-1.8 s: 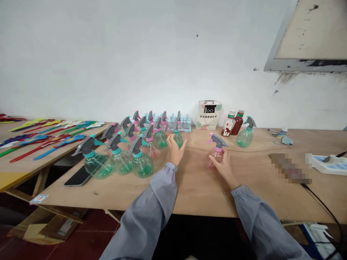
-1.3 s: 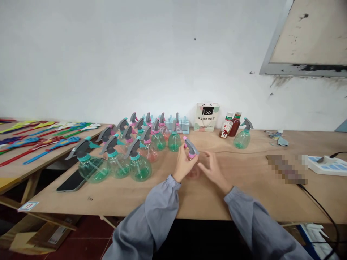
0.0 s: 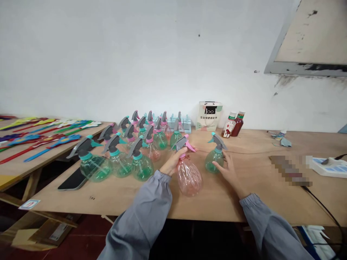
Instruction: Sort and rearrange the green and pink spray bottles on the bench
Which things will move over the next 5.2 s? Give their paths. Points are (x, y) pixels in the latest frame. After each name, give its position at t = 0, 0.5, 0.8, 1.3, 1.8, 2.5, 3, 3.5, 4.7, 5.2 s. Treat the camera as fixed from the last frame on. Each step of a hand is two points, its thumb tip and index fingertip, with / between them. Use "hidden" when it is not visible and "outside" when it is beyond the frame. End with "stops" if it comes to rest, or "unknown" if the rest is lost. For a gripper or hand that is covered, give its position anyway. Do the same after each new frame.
pink spray bottle: (188, 170) (189, 172) (188, 172) (187, 173) (179, 160) (174, 153) stops
green spray bottle: (215, 156) (214, 156) (214, 156) (215, 156) (214, 156) (214, 157) (213, 156) (210, 163) (207, 164) (212, 164)
left hand: (190, 147)/(192, 150) (192, 152)/(190, 155) (189, 151)/(190, 153) (189, 153)/(188, 155) (183, 148)/(186, 146) (179, 149)/(176, 148) (182, 154)/(175, 148) stops
right hand: (213, 161)/(219, 150) (213, 161)/(218, 150) (213, 161)/(218, 150) (213, 161)/(218, 151) (213, 161)/(218, 151) (214, 161)/(224, 146) (205, 143)/(202, 136) (216, 137)/(211, 143) (209, 140)/(207, 148) (209, 141)/(207, 148)

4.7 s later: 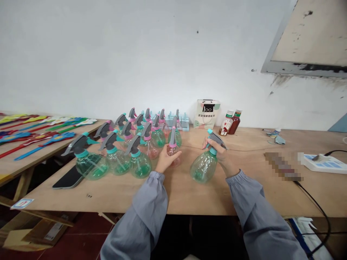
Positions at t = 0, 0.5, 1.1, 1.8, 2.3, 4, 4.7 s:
pink spray bottle: (173, 149) (173, 149) (173, 149) (173, 149) (173, 149) (196, 157) (199, 160)
green spray bottle: (205, 161) (210, 161) (242, 156) hidden hidden (243, 136) (243, 136)
green spray bottle: (177, 136) (177, 136) (177, 136) (177, 136) (177, 136) (176, 147) (177, 148)
right hand: (207, 138)/(205, 145) (207, 138)/(205, 145) (238, 139)/(238, 138) unknown

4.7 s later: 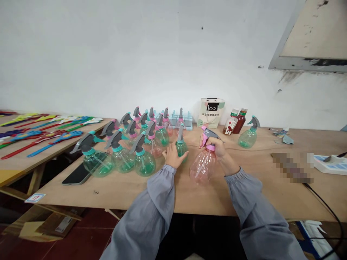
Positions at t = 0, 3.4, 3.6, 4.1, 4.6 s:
pink spray bottle: (204, 160) (263, 144) stops
green spray bottle: (181, 147) (181, 148) (189, 151) (207, 164) (208, 164)
left hand: (186, 152)/(176, 141) (184, 153)/(177, 141) (192, 157)/(185, 146) (188, 140)/(186, 136) (187, 127)/(179, 120)
right hand: (205, 142)/(202, 141) (259, 146)/(275, 143) (243, 149)/(250, 142) (202, 152)/(207, 138) (205, 156)/(202, 143)

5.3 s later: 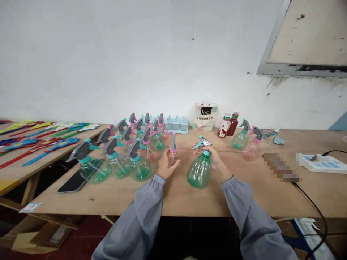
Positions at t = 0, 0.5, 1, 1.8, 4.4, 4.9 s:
green spray bottle: (200, 167) (204, 169) (199, 164) (195, 163) hidden (268, 156)

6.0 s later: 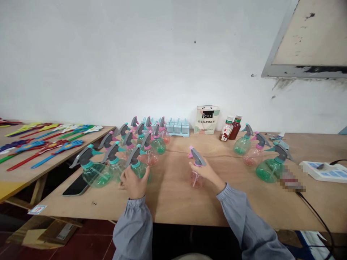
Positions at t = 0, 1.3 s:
green spray bottle: (139, 169) (175, 158)
left hand: (148, 165)/(131, 162) (181, 163)/(173, 155)
right hand: (191, 164)/(189, 157) (198, 156)/(196, 152)

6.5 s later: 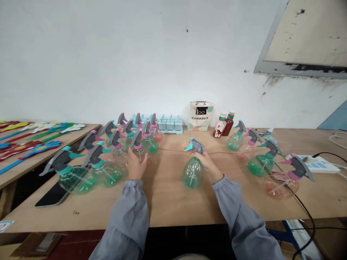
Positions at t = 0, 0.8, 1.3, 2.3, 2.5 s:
green spray bottle: (193, 169) (196, 168) (197, 171) (198, 167) (213, 153)
right hand: (191, 154)/(188, 146) (199, 146)/(196, 145) (200, 143)/(196, 146) (199, 143)/(196, 146) (213, 139)/(212, 139)

